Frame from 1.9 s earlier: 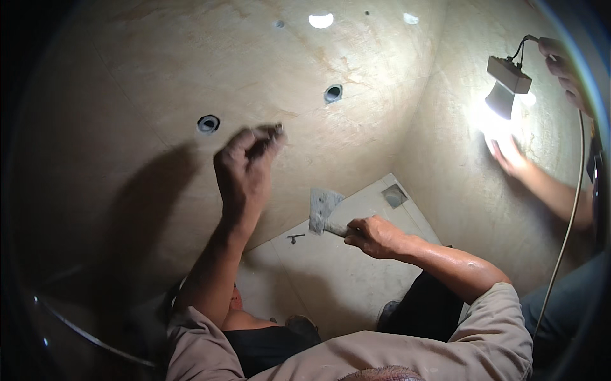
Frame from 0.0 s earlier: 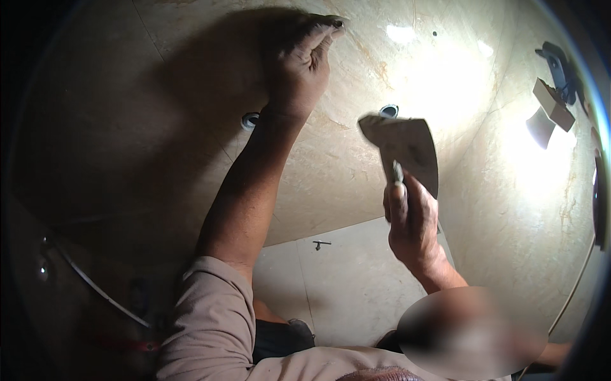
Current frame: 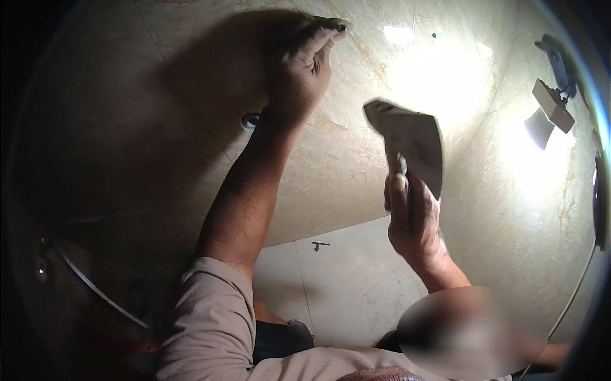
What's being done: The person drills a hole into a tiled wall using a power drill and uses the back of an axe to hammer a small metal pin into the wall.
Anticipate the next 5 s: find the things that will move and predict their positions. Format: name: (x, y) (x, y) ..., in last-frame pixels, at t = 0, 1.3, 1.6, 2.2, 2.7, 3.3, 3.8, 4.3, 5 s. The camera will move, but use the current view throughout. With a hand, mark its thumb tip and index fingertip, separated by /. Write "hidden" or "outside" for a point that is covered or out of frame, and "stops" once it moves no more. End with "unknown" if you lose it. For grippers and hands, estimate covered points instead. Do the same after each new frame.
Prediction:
wooden-handled axe: (411, 143) (391, 72) (394, 73) (444, 114) (422, 62) (461, 94) (473, 131) (422, 43) (373, 45)
small metal pin: (341, 28) (342, 46) (344, 42) (347, 38) (346, 37) (329, 39) (307, 26) (336, 30) (338, 41)
left hand: (336, 35)/(340, 29) (321, 48)/(337, 37) (327, 46)/(341, 34) (329, 42)/(341, 35) (329, 43)/(343, 33) (318, 42)/(330, 37) (302, 33)/(314, 27) (320, 37)/(330, 31) (327, 41)/(340, 31)
right hand: (393, 183)/(391, 166) (380, 108)/(387, 111) (377, 108)/(384, 113) (384, 105)/(387, 115) (394, 96)/(396, 114) (425, 125)/(406, 140) (443, 153)/(425, 164) (383, 90)/(390, 94) (371, 86)/(386, 100)

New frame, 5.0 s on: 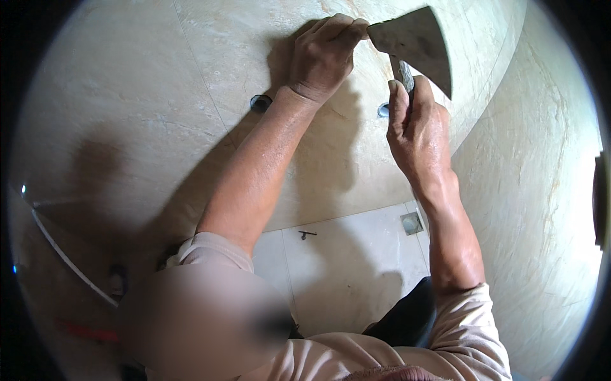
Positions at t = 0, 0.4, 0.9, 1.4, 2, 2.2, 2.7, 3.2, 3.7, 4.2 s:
wooden-handled axe: (412, 50) (388, 183) (346, 262) (381, 278) (376, 286) stops
small metal pin: (366, 34) (381, 30) hidden hidden hidden hidden hidden hidden hidden hidden
orange power drill: hidden hidden hidden (224, 286) (233, 275) (239, 268) (329, 209) (419, 201) (402, 247) (363, 270)
twisted drill bit: hidden hidden hidden (230, 247) (231, 243) (233, 227) (303, 79) (382, 78) (390, 122) (348, 159)
left hand: (354, 32)/(370, 26) (368, 35)/(386, 23) (428, 167)/(421, 172) (249, 343)/(251, 340) (240, 282)/(224, 270) (247, 277)/(231, 259) (328, 213)/(330, 145) (427, 125)/(432, 141) (434, 161)/(429, 196) (382, 211)/(373, 230)
right hand: (394, 85)/(405, 100) (384, 197)/(385, 198) (355, 265)/(361, 265) (388, 291)/(392, 282) (354, 277)/(354, 270) (328, 277)/(321, 266) (346, 258)/(346, 218) (400, 252)/(422, 218) (383, 287)/(413, 253) (372, 300)/(371, 265)

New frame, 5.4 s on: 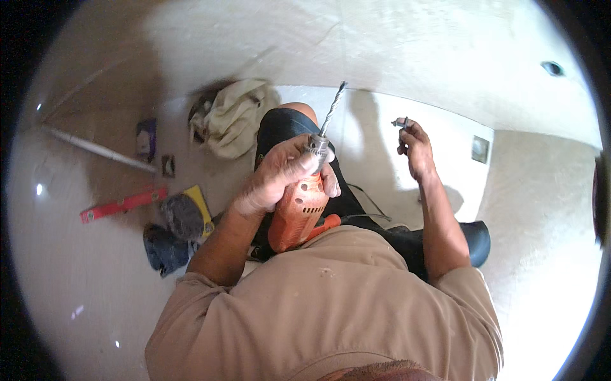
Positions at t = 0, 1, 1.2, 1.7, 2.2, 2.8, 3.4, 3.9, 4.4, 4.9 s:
orange power drill: (301, 202) (369, 205) (372, 204) (387, 190) (382, 196) (375, 200) (373, 184) (367, 183) (492, 215) (563, 248)
T-shaped chuck key: (403, 123) (454, 207) (457, 212) (451, 178) (446, 200) (450, 197) (438, 163) (434, 162) hidden hidden
twisted drill bit: (333, 108) (471, 158) (479, 164) (475, 145) (479, 163) (471, 151) (457, 118) (437, 103) hidden hidden
left hand: (311, 151)/(330, 164) (426, 173)/(427, 183) (439, 178)/(436, 186) (440, 156)/(433, 177) (440, 165)/(437, 180) (426, 184)/(423, 169) (423, 142)/(425, 149) (412, 154)/(406, 161) (588, 237)/(565, 202) unknown
right hand: (402, 133)/(397, 122) (449, 197)/(455, 196) (453, 207)/(459, 204) (450, 185)/(446, 170) (450, 190)/(457, 189) (449, 211)/(450, 197) (433, 152)/(446, 154) (428, 155)/(427, 157) (415, 236)/(475, 220) (499, 249)/(536, 257)

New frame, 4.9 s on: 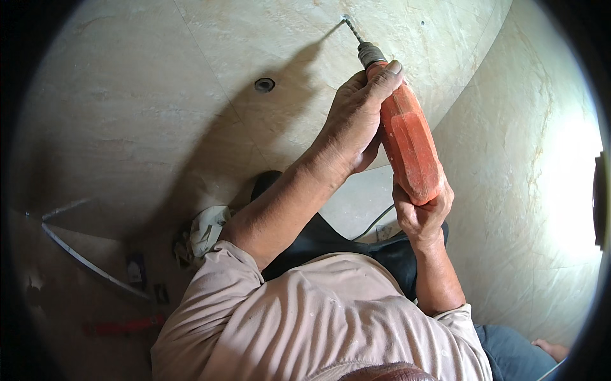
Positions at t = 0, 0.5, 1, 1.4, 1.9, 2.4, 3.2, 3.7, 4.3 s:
orange power drill: (406, 133) (411, 131) (420, 103) (414, 102) (398, 86) (402, 85) (408, 79) (404, 73) (398, 65)
twisted drill bit: (354, 31) (351, 29) (357, 30) (359, 34) (348, 27) (352, 28) (354, 24) (356, 24) (342, 16)
left hand: (394, 67)/(400, 79) (398, 71)/(374, 58) (469, 165)/(463, 123) (456, 156)/(456, 121) (441, 137)/(443, 100) (444, 138)/(448, 105) (448, 130)/(449, 106) (448, 123)/(443, 96) (452, 122)/(431, 77)
right hand: (395, 180)/(413, 158) (404, 179)/(422, 153) (413, 186)/(436, 151) (419, 170)/(437, 142) (423, 163)/(433, 146) (418, 162)/(433, 147) (412, 157)/(436, 119) (411, 148)/(432, 118) (412, 128)/(422, 118)

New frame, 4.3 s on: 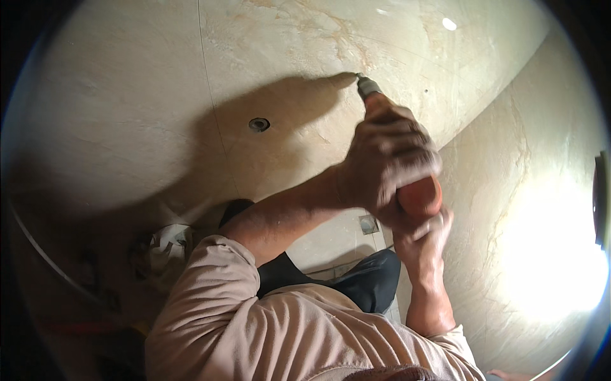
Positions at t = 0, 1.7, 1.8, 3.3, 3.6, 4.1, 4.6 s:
orange power drill: (399, 143) (411, 203) (411, 208) (268, 317) (270, 322) (272, 313) (260, 298)
twisted drill bit: (359, 76) (368, 93) (369, 97) (226, 327) (229, 332) (227, 321) (228, 322)
left hand: (437, 217)/(429, 169) (365, 248)/(358, 199) (352, 239)/(347, 205) (227, 317)/(237, 314) (237, 322)/(241, 321) (236, 311)/(243, 312) (236, 330)/(243, 327)
right hand: (394, 202)/(405, 191) (406, 241)/(421, 223) (405, 245)/(421, 227) (282, 298)/(266, 300) (285, 305)/(271, 306) (291, 299)/(277, 298) (285, 296)/(283, 295)

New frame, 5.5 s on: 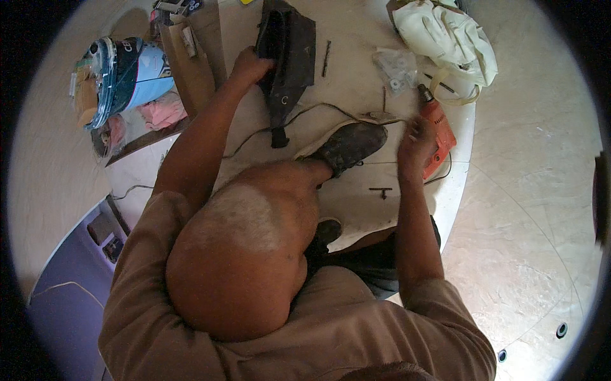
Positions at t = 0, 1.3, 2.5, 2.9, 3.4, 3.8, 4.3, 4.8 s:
black tool pouch: (287, 59) (296, 57) (299, 54) (289, 55) stops
long silver drill bit: hidden hidden hidden hidden hidden (291, 45) (286, 43) (257, 49)
thin dark metal tool: hidden hidden hidden hidden hidden (310, 66) (327, 73) (392, 105)
left hand: (268, 63)/(260, 56) (283, 61)/(291, 24) (295, 60)/(275, 31) (286, 62)/(265, 34) (285, 60)/(264, 34) (269, 57)/(261, 39) (271, 30)/(277, 21) (254, 31)/(262, 32)
right hand: (402, 120)/(411, 119) (326, 63)/(310, 53) (321, 64)/(318, 62) (302, 59)/(304, 49) (291, 59)/(303, 56) (307, 62)/(309, 75) (307, 71)/(306, 77) (382, 104)/(385, 102)

